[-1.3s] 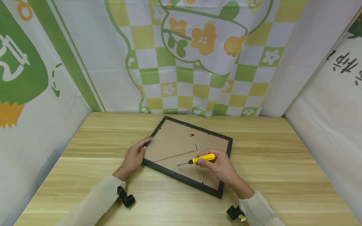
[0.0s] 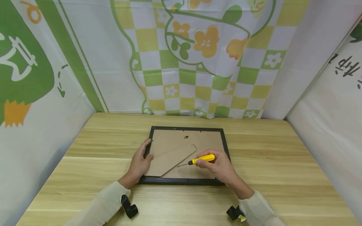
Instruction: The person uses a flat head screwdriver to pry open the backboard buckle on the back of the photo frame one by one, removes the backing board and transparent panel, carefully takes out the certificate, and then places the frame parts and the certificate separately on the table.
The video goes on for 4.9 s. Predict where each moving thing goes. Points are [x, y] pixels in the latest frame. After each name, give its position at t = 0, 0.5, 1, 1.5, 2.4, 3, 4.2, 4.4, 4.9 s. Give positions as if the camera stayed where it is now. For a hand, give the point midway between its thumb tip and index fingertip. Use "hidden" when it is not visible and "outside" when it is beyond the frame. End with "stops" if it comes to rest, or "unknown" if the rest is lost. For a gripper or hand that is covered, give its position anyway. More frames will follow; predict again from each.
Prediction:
yellow-handled screwdriver: [198, 160] [197, 159] [189, 151] [176, 148] [169, 142] [168, 142] [156, 136] [152, 137] [166, 138]
right hand: [191, 159] [191, 158] [184, 151] [171, 147] [166, 141] [165, 141] [148, 136] [145, 137] [161, 136]

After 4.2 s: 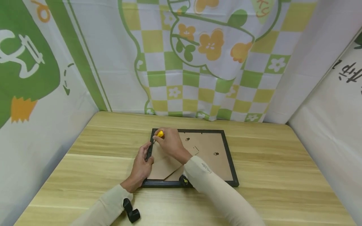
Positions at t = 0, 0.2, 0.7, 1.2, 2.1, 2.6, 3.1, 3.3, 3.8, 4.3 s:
yellow-handled screwdriver: [158, 136] [155, 137] [169, 138] [158, 135] [175, 137] [185, 142] [195, 144] [197, 144] [202, 144] [202, 144]
left hand: [148, 148] [148, 148] [148, 148] [148, 148] [147, 148] [147, 143] [150, 136] [150, 135] [150, 136] [148, 140]
right hand: [150, 136] [148, 137] [163, 136] [149, 135] [169, 137] [179, 141] [189, 143] [191, 142] [196, 143] [197, 143]

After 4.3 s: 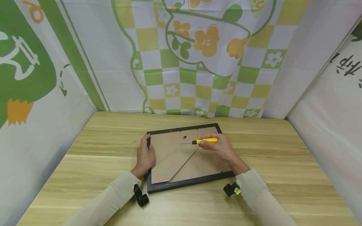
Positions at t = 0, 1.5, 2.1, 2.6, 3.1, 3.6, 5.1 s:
yellow-handled screwdriver: [200, 142] [201, 142] [204, 144] [205, 144] [204, 145] [206, 144] [208, 144]
left hand: [147, 139] [145, 148] [146, 135] [152, 135] [154, 136] [151, 141] [154, 147]
right hand: [195, 140] [196, 141] [199, 142] [200, 142] [200, 143] [201, 143] [203, 142]

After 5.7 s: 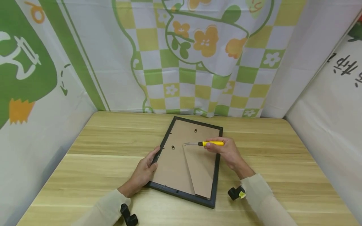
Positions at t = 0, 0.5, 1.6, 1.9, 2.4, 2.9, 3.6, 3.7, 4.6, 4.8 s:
yellow-handled screwdriver: [206, 144] [198, 148] [181, 150] [181, 149] [180, 149] [179, 148] [162, 145] [162, 145] [184, 137] [184, 136]
left hand: [154, 154] [154, 157] [156, 160] stops
right hand: [201, 142] [192, 147] [177, 149] [177, 149] [175, 148] [174, 146] [154, 146] [154, 146] [177, 137] [177, 135]

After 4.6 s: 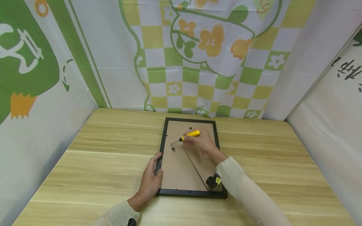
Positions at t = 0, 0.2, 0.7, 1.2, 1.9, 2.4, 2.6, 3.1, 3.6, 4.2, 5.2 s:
yellow-handled screwdriver: [186, 137] [186, 135] [184, 134] [184, 134] [183, 135] [178, 130] [174, 128] [173, 127] [183, 138] [201, 135] [270, 153]
right hand: [179, 136] [180, 134] [179, 133] [180, 134] [178, 134] [172, 129] [166, 127] [164, 126] [179, 137] [196, 136] [262, 152]

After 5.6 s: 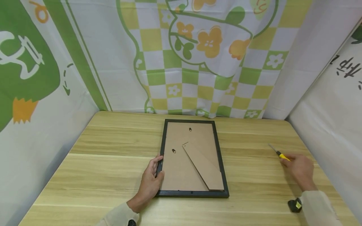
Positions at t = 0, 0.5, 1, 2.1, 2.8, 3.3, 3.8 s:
yellow-handled screwdriver: [282, 156] [291, 157] [295, 157] [295, 156] [296, 159] stops
right hand: [275, 157] [285, 158] [289, 158] [289, 157] [265, 151] [232, 160] [216, 162]

